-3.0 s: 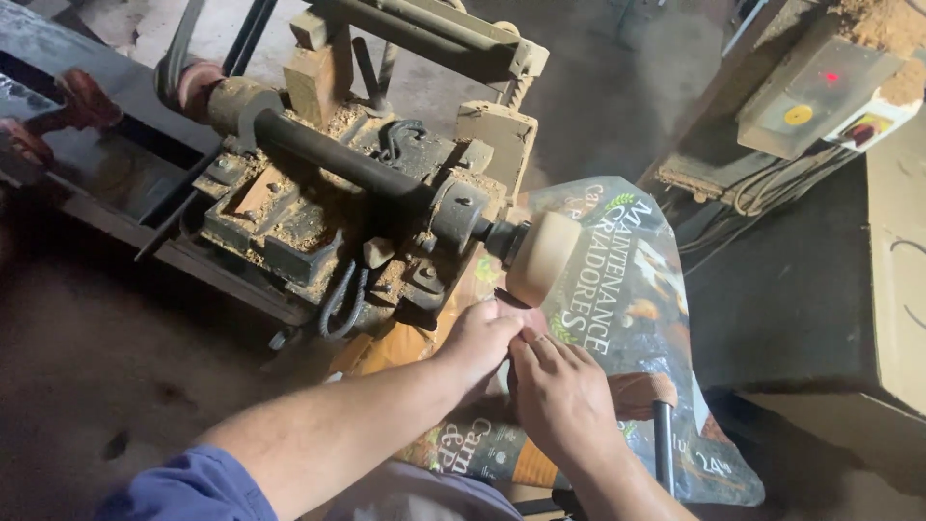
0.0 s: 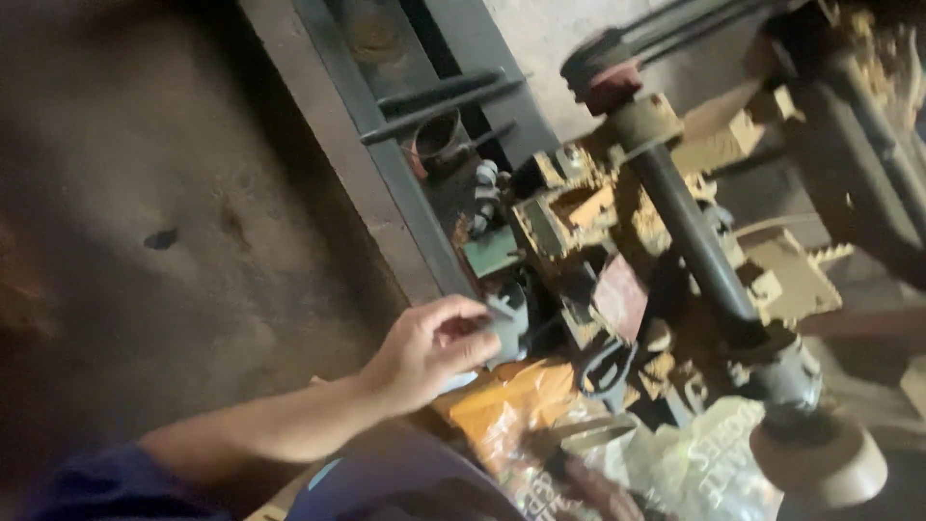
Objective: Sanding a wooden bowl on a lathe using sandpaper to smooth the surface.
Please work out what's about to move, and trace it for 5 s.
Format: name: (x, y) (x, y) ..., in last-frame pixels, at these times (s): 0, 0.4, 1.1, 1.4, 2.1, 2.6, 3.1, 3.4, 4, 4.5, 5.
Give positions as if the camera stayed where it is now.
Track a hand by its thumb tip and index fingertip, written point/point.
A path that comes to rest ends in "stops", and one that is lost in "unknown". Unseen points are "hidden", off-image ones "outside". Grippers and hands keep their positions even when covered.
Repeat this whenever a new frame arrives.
dark grey sandpaper strip: (499, 327) (565, 479) outside outside outside outside outside outside (900, 509) (875, 492) (874, 492)
left hand: (494, 345)/(495, 337) (546, 506)/(548, 476) outside/(617, 505) outside outside outside outside outside outside (800, 517)/(864, 498) outside/(862, 502)
right hand: (558, 514)/(575, 454) (542, 502)/(560, 440) outside/(561, 516) outside/(633, 504) outside outside outside outside outside (893, 401)/(891, 403) (893, 405)/(888, 408)

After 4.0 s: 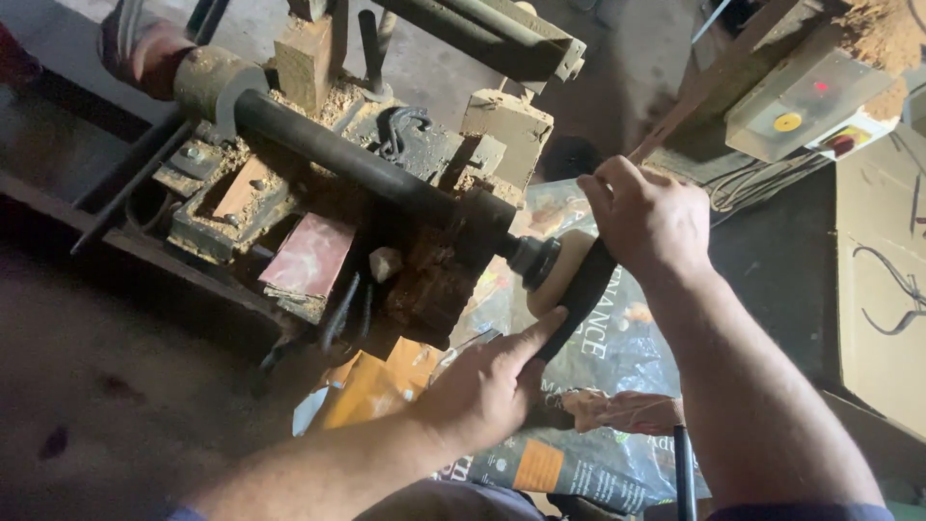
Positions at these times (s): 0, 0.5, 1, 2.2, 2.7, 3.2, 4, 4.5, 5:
dark grey sandpaper strip: (582, 294) (584, 286) (589, 285) (584, 289) (554, 286) (497, 382) (509, 335) (529, 361) (534, 383)
left hand: (521, 373)/(560, 313) (535, 354)/(559, 303) (537, 361)/(566, 306) (526, 356)/(559, 309) (506, 355)/(531, 296) (493, 424)/(520, 395) (512, 338)/(503, 341) (514, 330)/(519, 334) (515, 333)/(520, 333)
right hand: (580, 177)/(605, 188) (565, 194)/(579, 194) (570, 197)/(583, 199) (573, 199)/(580, 202) (556, 184)/(563, 186) (475, 421)/(492, 404) (519, 395)/(517, 355) (518, 401)/(514, 390) (531, 414)/(519, 392)

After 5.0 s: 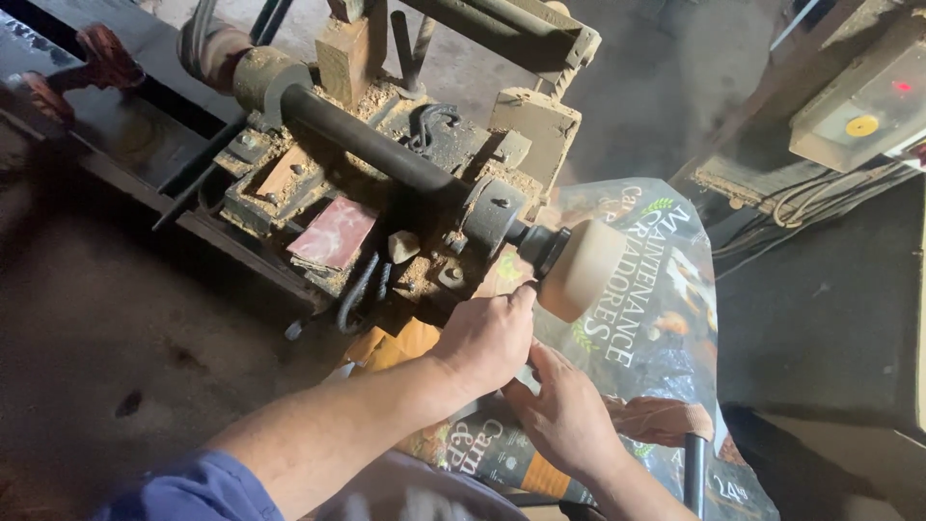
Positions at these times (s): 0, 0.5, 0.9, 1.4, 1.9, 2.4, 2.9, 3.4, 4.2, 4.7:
dark grey sandpaper strip: (527, 365) (529, 364) (530, 364) (532, 358) (540, 363) (535, 334) (549, 363) (554, 368) (536, 330) (534, 348)
left hand: (515, 316)/(521, 317) (519, 315)/(517, 318) (520, 312)/(516, 322) (532, 323)/(518, 338) (548, 334)/(545, 352) (528, 312)/(523, 326) (561, 331)/(570, 346) (572, 339)/(583, 346) (526, 313)/(524, 323) (529, 324)/(531, 343)
right hand: (516, 391)/(508, 370) (515, 390)/(508, 362) (516, 391)/(515, 368) (520, 384)/(526, 362) (538, 390)/(546, 376) (506, 395)/(523, 351) (533, 393)/(550, 343) (544, 394)/(566, 357) (501, 415)/(517, 342) (510, 398)/(522, 351)

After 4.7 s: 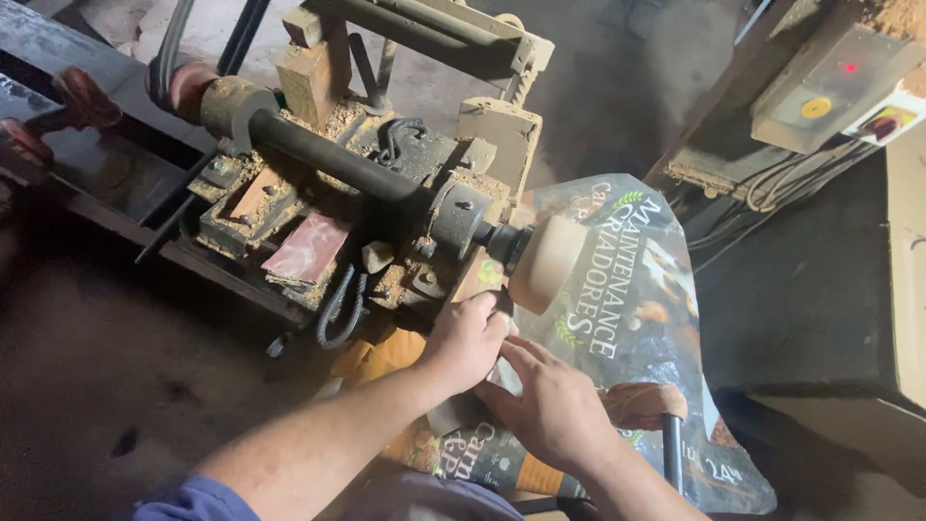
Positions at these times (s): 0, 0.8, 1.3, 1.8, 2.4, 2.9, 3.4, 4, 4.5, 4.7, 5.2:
dark grey sandpaper strip: (503, 340) (518, 357) (532, 367) (518, 376) (517, 397) (520, 393) (519, 398) (539, 411) (572, 418) (558, 418) (567, 288)
left hand: (497, 317)/(501, 336) (530, 337)/(541, 348) (519, 336)/(536, 366) (519, 329)/(543, 346) (538, 342)/(548, 349) (536, 341)/(547, 348) (542, 349)/(558, 354) (553, 352)/(574, 364) (529, 389)/(552, 400) (520, 404)/(533, 419) (517, 433)/(520, 443)
right hand: (480, 389)/(492, 344) (515, 365)/(536, 377) (551, 338)/(552, 340) (515, 341)/(539, 313) (533, 353)/(556, 313) (541, 356)/(560, 316) (541, 363)/(560, 320) (568, 357)/(554, 313) (589, 341)/(558, 306) (583, 327)/(560, 314) (575, 306)/(561, 312)

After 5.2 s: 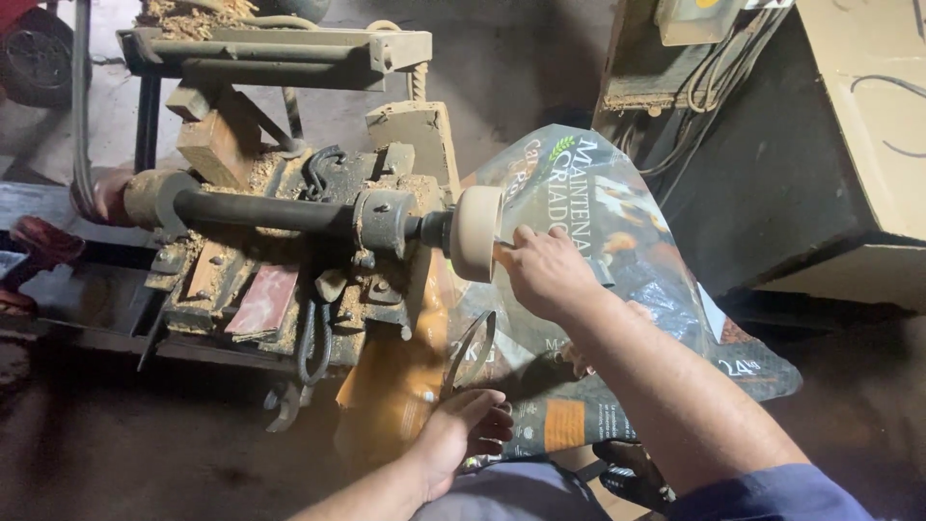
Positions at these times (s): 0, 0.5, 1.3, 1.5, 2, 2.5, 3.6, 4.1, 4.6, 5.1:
dark grey sandpaper strip: (503, 246) (506, 247) (501, 242) (503, 244) (496, 257) (498, 342) (472, 349) (470, 326) (423, 290) (445, 246)
left hand: (499, 394)/(507, 403) (514, 405)/(522, 407) (503, 414)/(519, 411) (504, 414)/(519, 413) (495, 417)/(509, 414) (475, 411)/(491, 413) (465, 407)/(475, 424) (454, 393)/(469, 410) (407, 337)/(450, 320) (440, 294)/(431, 229)
right hand: (514, 259)/(508, 270) (510, 257)/(500, 261) (519, 257)/(491, 258) (507, 258)/(504, 264) (530, 276)/(493, 260) (491, 322)/(483, 281) (466, 321)/(452, 311) (472, 333)/(456, 341) (440, 312)/(430, 295) (446, 239)/(458, 206)

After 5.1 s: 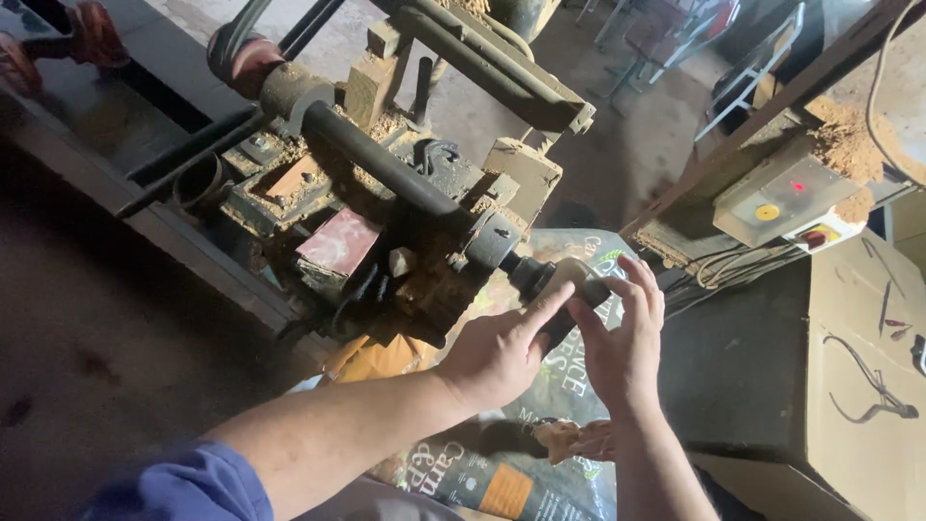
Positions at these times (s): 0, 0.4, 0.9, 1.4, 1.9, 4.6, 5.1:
dark grey sandpaper strip: (570, 310) (571, 315) (568, 306) (522, 321) (493, 343) hidden hidden
left hand: (536, 343)/(570, 290) (543, 336)/(567, 327) (537, 329)/(563, 316) (523, 310)/(547, 299) (513, 314)/(531, 292) (284, 252)/(288, 249) (287, 258)/(294, 246)
right hand: (574, 304)/(603, 286) (575, 300)/(591, 284) (568, 295)/(583, 277) (533, 276)/(549, 264) (522, 277)/(539, 265) unknown

